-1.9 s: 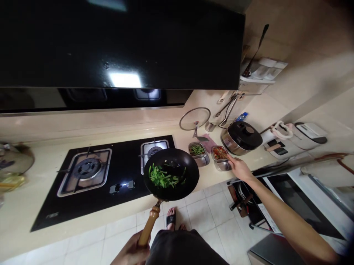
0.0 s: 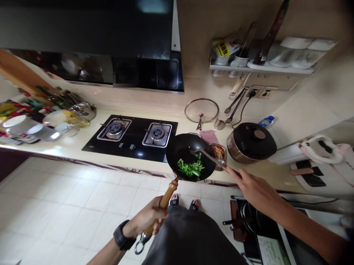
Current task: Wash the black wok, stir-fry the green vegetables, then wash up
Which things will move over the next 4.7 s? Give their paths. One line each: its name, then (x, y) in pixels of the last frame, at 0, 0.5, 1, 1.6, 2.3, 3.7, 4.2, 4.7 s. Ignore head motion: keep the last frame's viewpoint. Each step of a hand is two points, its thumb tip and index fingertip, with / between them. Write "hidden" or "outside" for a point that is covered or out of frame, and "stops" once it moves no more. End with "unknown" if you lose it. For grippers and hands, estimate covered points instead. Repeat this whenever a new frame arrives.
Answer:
black wok with wooden handle: (191, 158) (188, 159) (192, 163) (198, 167) (198, 160) hidden hidden (183, 160)
metal spatula with wooden handle: (212, 158) (209, 165) (205, 166) (208, 169) (230, 164) (239, 156) (238, 157) (229, 160)
stir-fried green vegetables: (190, 168) (186, 170) (181, 167) (182, 161) (203, 153) (217, 152) stops
left hand: (171, 215)/(164, 210) (162, 216)/(159, 208) (152, 227)/(153, 214) (159, 228)/(157, 216) (171, 213)/(167, 207) unknown
right hand: (246, 183)/(225, 167) (228, 169)/(232, 177) (233, 167)/(226, 171) (233, 176)/(226, 175) (262, 178)/(252, 175) (253, 162)/(247, 160) (256, 169)/(249, 163) unknown

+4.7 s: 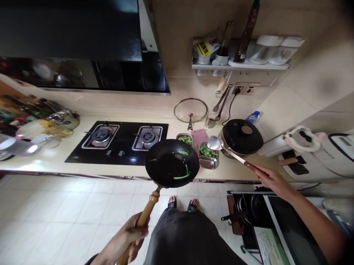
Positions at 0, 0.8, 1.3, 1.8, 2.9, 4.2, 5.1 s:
black wok with wooden handle: (172, 163) (173, 161) (170, 161) (166, 160) (172, 168) (179, 174) hidden
metal spatula with wooden handle: (219, 158) (195, 168) (194, 169) (192, 173) (190, 149) (185, 165) (205, 146)
left hand: (152, 230)/(145, 227) (150, 227)/(145, 221) (147, 228)/(142, 221) (140, 230)/(137, 222) (132, 246)/(134, 234) (138, 259)/(138, 245) unknown

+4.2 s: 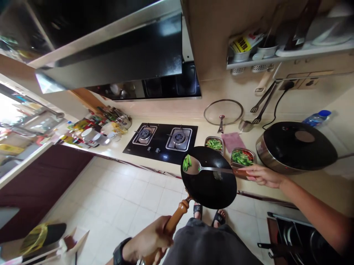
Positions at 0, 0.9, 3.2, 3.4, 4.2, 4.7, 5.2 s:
black wok with wooden handle: (209, 177) hidden outside outside outside outside outside
metal spatula with wooden handle: (216, 169) (239, 151) hidden hidden outside outside outside
right hand: (250, 170)/(236, 172) (253, 162)/(245, 155) unknown

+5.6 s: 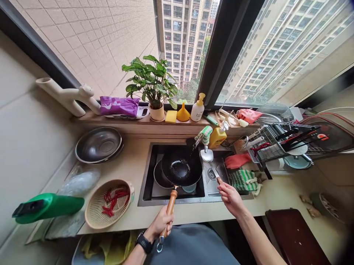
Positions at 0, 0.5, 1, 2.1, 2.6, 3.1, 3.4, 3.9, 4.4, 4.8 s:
black wok with wooden handle: (181, 166) (182, 167) (180, 173) (178, 178) (177, 178) (178, 177) stops
metal spatula with wooden handle: (212, 167) (214, 168) (206, 177) (198, 171) (200, 183) (180, 175) (177, 187) (196, 179) (193, 177) (199, 192)
left hand: (178, 215)/(172, 212) (179, 217)/(172, 213) (178, 224)/(171, 221) (181, 231)/(173, 229) (181, 232)/(174, 231) (177, 236)/(177, 227) (177, 236)/(176, 228) (175, 236)/(175, 231) stops
right hand: (217, 185)/(219, 182) (219, 187)/(219, 183) (212, 195)/(214, 194) (204, 186)/(208, 187) (207, 202)/(208, 197) (185, 189)/(183, 186) (194, 201)/(187, 196) (216, 192)/(207, 186) (208, 188)/(200, 181) (218, 205)/(208, 198)

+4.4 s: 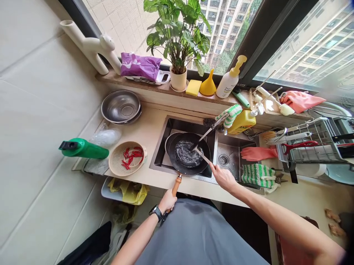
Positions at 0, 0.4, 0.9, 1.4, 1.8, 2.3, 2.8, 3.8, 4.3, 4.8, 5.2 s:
metal spatula with wooden handle: (204, 157) (207, 172) (211, 166) (196, 154) (191, 161) (198, 170) (196, 169) (207, 161) (193, 154) (197, 172) (208, 163)
right hand: (217, 171)/(210, 163) (224, 189)/(215, 180) (217, 180)/(217, 176) (199, 165)/(198, 162) (202, 175)/(196, 165) (222, 186)/(210, 176) (218, 185)/(206, 174) (209, 177)/(209, 173) (200, 169)/(197, 163) (220, 192)/(207, 180) (222, 183)/(216, 174)

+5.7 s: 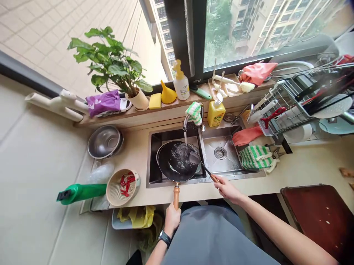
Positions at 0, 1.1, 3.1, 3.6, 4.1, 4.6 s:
black wok with wooden handle: (179, 161) (164, 144) (182, 159) stops
metal spatula with wooden handle: (204, 166) (206, 157) (217, 157) (215, 160) (208, 150) (212, 159)
left hand: (178, 211)/(180, 205) (141, 199)/(140, 195) (186, 202)/(184, 197) unknown
right hand: (213, 185)/(209, 176) (209, 172)/(208, 169) (221, 172)/(218, 161) (216, 171)/(214, 165) (205, 158)/(202, 154) (156, 105)/(154, 104)

